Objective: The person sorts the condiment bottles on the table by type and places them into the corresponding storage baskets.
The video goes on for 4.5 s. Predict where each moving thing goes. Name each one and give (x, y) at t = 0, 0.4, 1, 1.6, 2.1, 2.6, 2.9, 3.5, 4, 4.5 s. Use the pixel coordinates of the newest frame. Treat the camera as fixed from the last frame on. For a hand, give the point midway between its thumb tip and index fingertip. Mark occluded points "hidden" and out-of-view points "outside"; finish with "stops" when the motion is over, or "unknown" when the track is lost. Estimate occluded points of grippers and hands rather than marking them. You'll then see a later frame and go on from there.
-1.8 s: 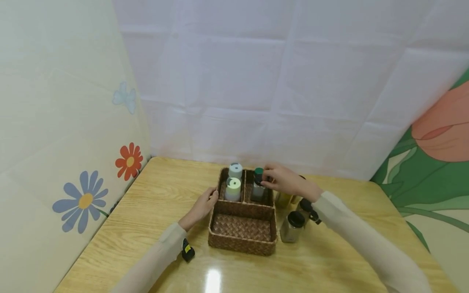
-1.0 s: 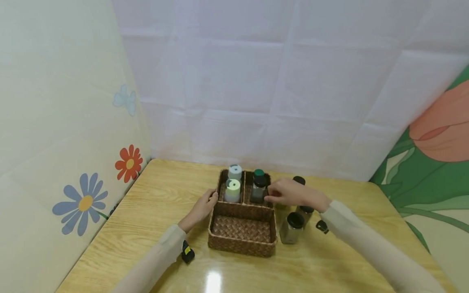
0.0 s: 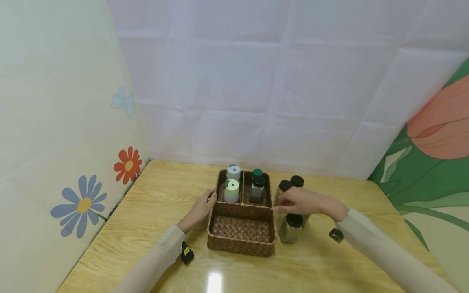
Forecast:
black-lidded glass jar of grey-green seasoning: (291, 228) (291, 228) (290, 228) (288, 226) (287, 225) (285, 224) stops
right hand: (287, 213) (289, 218) (291, 224) (294, 225) (293, 221) (291, 221) (293, 220) (290, 218) stops

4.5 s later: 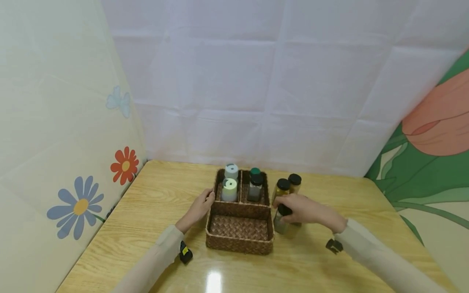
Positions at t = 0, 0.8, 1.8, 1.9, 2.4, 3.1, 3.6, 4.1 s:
black-lidded glass jar of grey-green seasoning: (282, 219) (283, 213) (282, 193) (282, 191) (272, 186) (261, 187) (258, 190) (255, 193)
right hand: (286, 216) (287, 208) (287, 183) (286, 182) (278, 177) (266, 180) (263, 186) (261, 193)

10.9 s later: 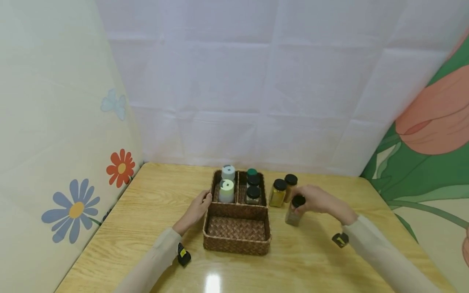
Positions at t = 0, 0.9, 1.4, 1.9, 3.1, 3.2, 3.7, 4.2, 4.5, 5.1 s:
black-lidded glass jar of brown spice: (295, 211) (295, 205) (289, 202) (280, 198) (260, 214) (260, 216) (260, 220) (259, 223) stops
right hand: (301, 208) (300, 194) (295, 189) (286, 182) (263, 203) (262, 204) (262, 210) (262, 216) (262, 218) (262, 221)

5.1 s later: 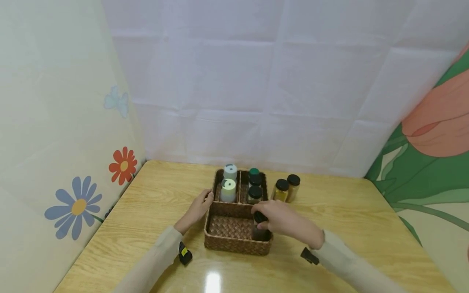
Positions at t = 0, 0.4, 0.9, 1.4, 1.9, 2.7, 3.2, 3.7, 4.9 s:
right hand: (264, 221) (264, 221) (264, 221) (261, 217) (264, 209) (279, 189) (283, 186) stops

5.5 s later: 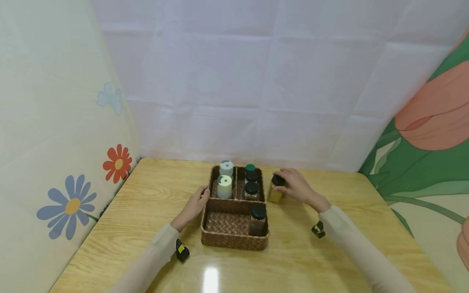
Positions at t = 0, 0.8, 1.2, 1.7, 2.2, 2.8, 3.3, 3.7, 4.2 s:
black-lidded glass jar of yellow spice: (276, 189) (276, 189) (275, 189) (275, 187) (276, 186) (276, 185) (275, 186) (267, 187) (254, 191)
right hand: (283, 181) (283, 180) (283, 182) (283, 177) (284, 175) (283, 175) (281, 175) (273, 177) (259, 181)

